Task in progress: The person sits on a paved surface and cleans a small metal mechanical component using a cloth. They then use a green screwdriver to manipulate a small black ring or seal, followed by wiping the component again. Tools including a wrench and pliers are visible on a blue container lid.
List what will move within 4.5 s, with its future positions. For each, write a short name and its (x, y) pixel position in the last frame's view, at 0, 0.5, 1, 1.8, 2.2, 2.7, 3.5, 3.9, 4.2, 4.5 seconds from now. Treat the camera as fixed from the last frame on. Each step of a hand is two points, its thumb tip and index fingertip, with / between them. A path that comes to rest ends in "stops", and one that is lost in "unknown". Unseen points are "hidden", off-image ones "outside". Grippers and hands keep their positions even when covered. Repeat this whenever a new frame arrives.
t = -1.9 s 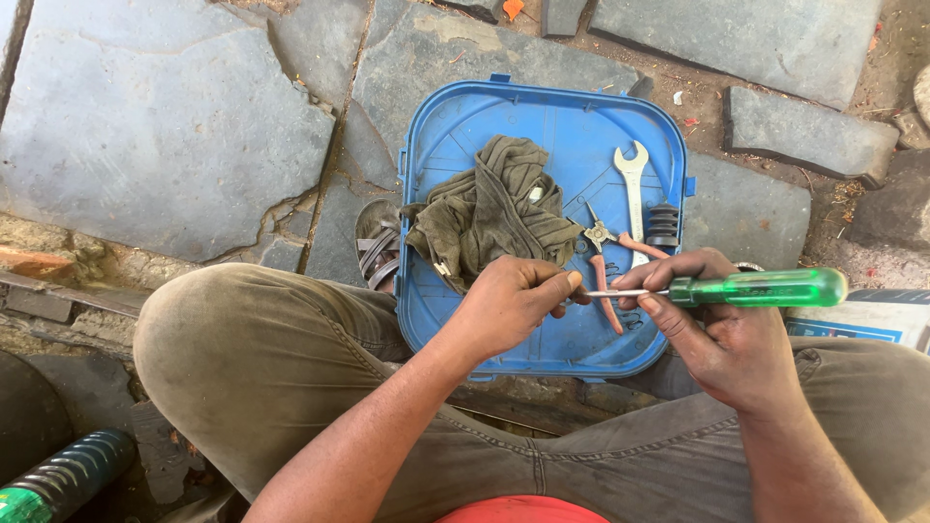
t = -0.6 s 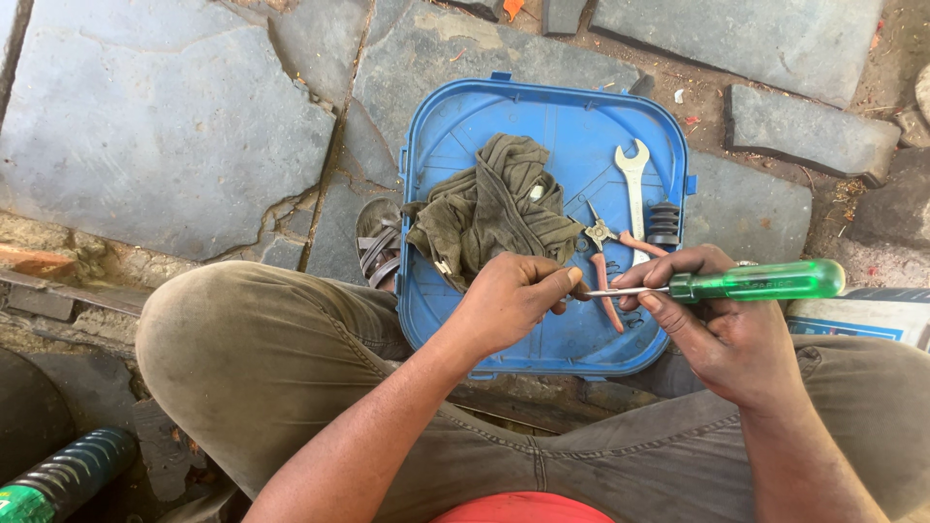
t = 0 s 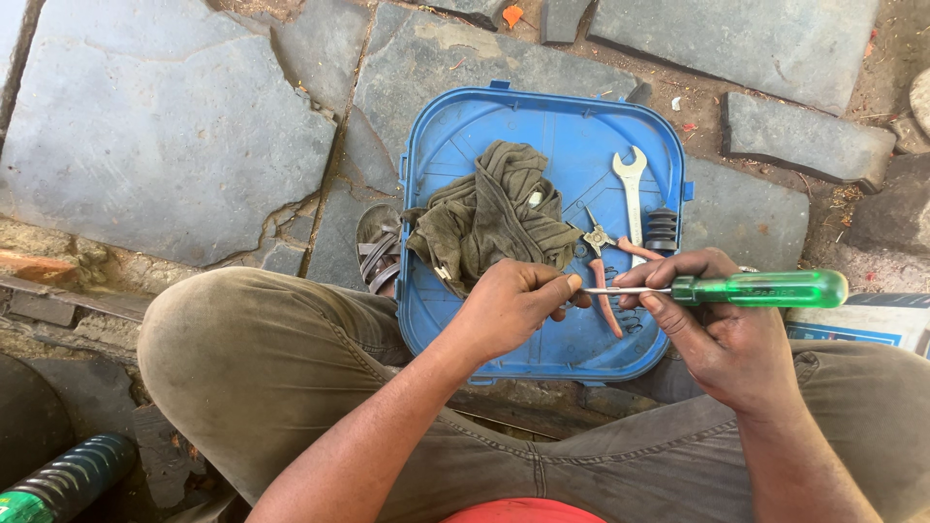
green-handled screwdriver: (722, 291) (721, 289) (713, 292) (720, 291) (742, 292) (659, 291) (639, 280) (630, 288) (614, 290) (630, 273)
right hand: (643, 297)/(651, 281) (645, 298)/(651, 282) (641, 304)/(647, 285) (641, 301)/(650, 283) (672, 288)/(682, 271) (599, 317)/(620, 299) (592, 300)/(608, 287) (591, 313)/(599, 292) (582, 304)/(590, 283) (591, 288)/(593, 290)

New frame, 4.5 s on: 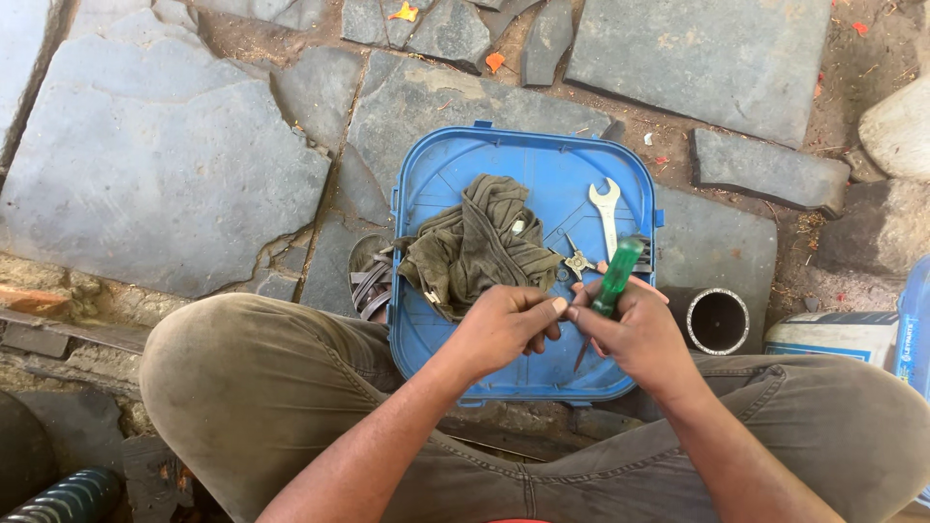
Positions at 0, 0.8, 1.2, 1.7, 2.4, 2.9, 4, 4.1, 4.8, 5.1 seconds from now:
green-handled screwdriver: (609, 298) (599, 300) (703, 276) (680, 300) (660, 333) (669, 318) (675, 301) stops
small black ring seal: (564, 312) (554, 312) (548, 297) (547, 297) (550, 301) stops
left hand: (560, 303)/(559, 328) (555, 296)/(552, 308) (546, 289)/(546, 300) (545, 288)/(543, 298) (548, 293)/(545, 305) stops
right hand: (573, 312)/(575, 314) (568, 317)/(569, 311) (658, 292)/(656, 269) (644, 317)/(662, 270) (586, 320)/(594, 303) (592, 316)/(601, 305) stops

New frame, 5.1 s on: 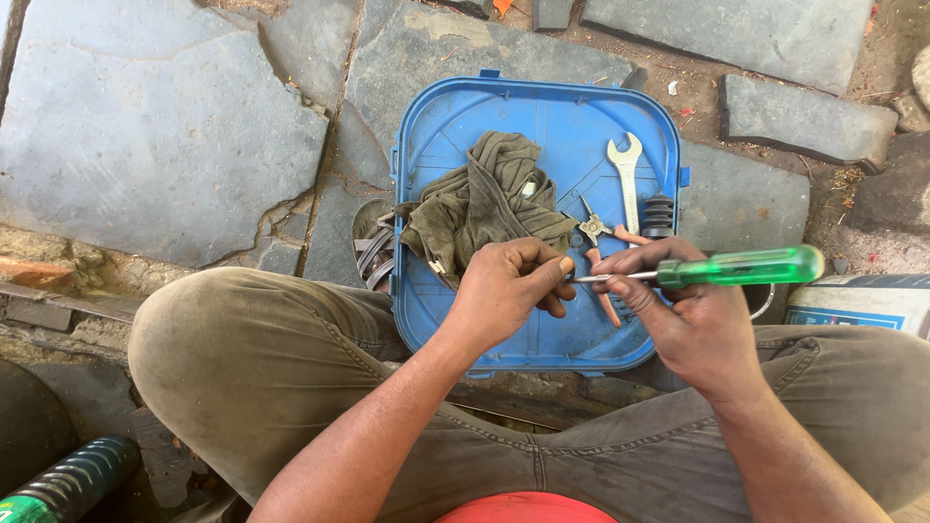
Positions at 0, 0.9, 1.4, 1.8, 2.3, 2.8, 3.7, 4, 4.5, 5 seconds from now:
green-handled screwdriver: (700, 272) (692, 273) (697, 269) (700, 267) (691, 272) (690, 273) (690, 272) (698, 270) (804, 261) outside
small black ring seal: (568, 272) (568, 270) (567, 271) (568, 269) (567, 271) (567, 270) (566, 270) (569, 270) (558, 270) (665, 263)
left hand: (567, 263)/(566, 277) (565, 260)/(567, 272) (565, 261)/(566, 273) (564, 261)/(567, 271) (564, 262)/(565, 274) (565, 262)/(566, 273) (563, 261)/(566, 272) (565, 261)/(567, 273) (552, 257)/(557, 267) (654, 244)/(660, 256)
right hand: (613, 280)/(624, 268) (608, 281)/(620, 269) (614, 277)/(621, 268) (611, 279)/(618, 268) (608, 280)/(616, 270) (608, 280)/(617, 268) (609, 279)/(615, 269) (609, 281)/(618, 269) (686, 257)/(702, 243) outside

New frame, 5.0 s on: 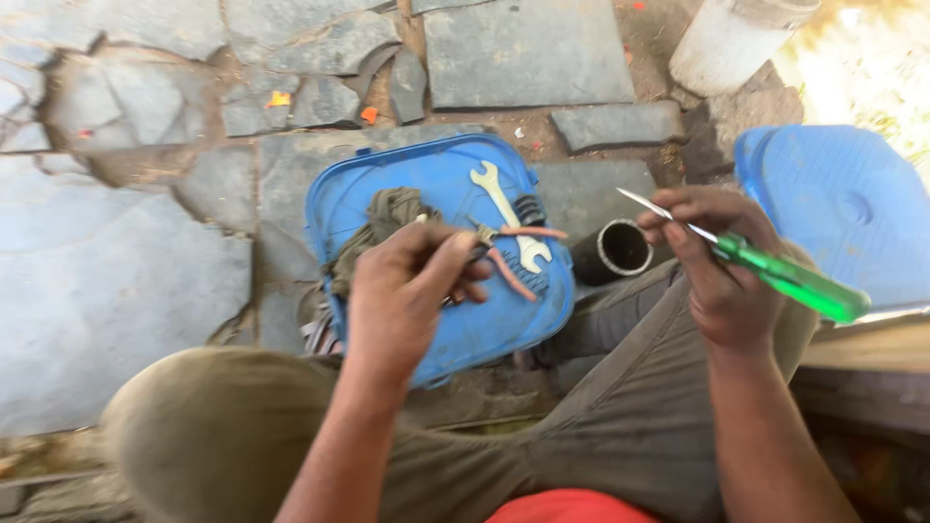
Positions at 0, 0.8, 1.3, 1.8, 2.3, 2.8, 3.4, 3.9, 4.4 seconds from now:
green-handled screwdriver: (741, 253) (643, 382) (598, 408) (627, 264) (565, 247) (567, 244) (642, 375) (621, 372) (619, 377)
small black ring seal: (477, 248) (442, 355) (453, 399) (453, 387) (459, 383) (461, 390) (490, 395) (502, 405) (507, 407)
left hand: (463, 239)/(474, 247) (426, 346)/(441, 357) (441, 392)/(454, 394) (441, 382)/(455, 386) (447, 377)/(462, 386) (451, 383)/(465, 390) (480, 388)/(495, 388) (495, 398)/(505, 397) (500, 400)/(507, 406)
right hand: (673, 224)/(680, 214) (574, 377)/(571, 354) (542, 413)/(532, 392) (598, 253)/(593, 242) (548, 245)/(551, 238) (552, 244)/(556, 246) (587, 391)/(586, 375) (566, 391)/(564, 378) (562, 399)/(560, 383)

